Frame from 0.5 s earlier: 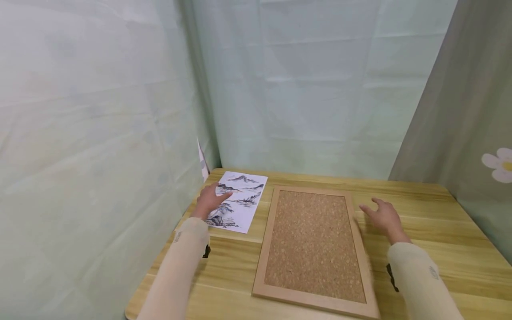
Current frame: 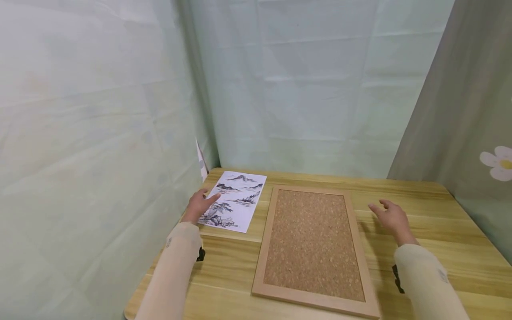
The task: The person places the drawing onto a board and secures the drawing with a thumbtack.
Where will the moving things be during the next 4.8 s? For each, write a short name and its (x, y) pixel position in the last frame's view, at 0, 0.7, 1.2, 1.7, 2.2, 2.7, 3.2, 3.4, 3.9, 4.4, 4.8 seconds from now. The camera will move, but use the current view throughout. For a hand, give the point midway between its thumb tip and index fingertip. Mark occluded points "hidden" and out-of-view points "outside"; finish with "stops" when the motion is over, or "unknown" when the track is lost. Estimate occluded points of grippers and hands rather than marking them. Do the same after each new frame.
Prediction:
ink landscape drawing on white paper: (234, 200) (234, 200) (234, 200) (234, 200) (234, 200) (234, 200) (233, 200) (232, 200) (233, 200) (230, 196) (234, 182)
left hand: (204, 192) (194, 203) (193, 207) (194, 210) (194, 211) (196, 212) (197, 210) (196, 210) (195, 211) (192, 205) (196, 198)
right hand: (368, 203) (381, 204) (394, 208) (401, 220) (396, 226) stops

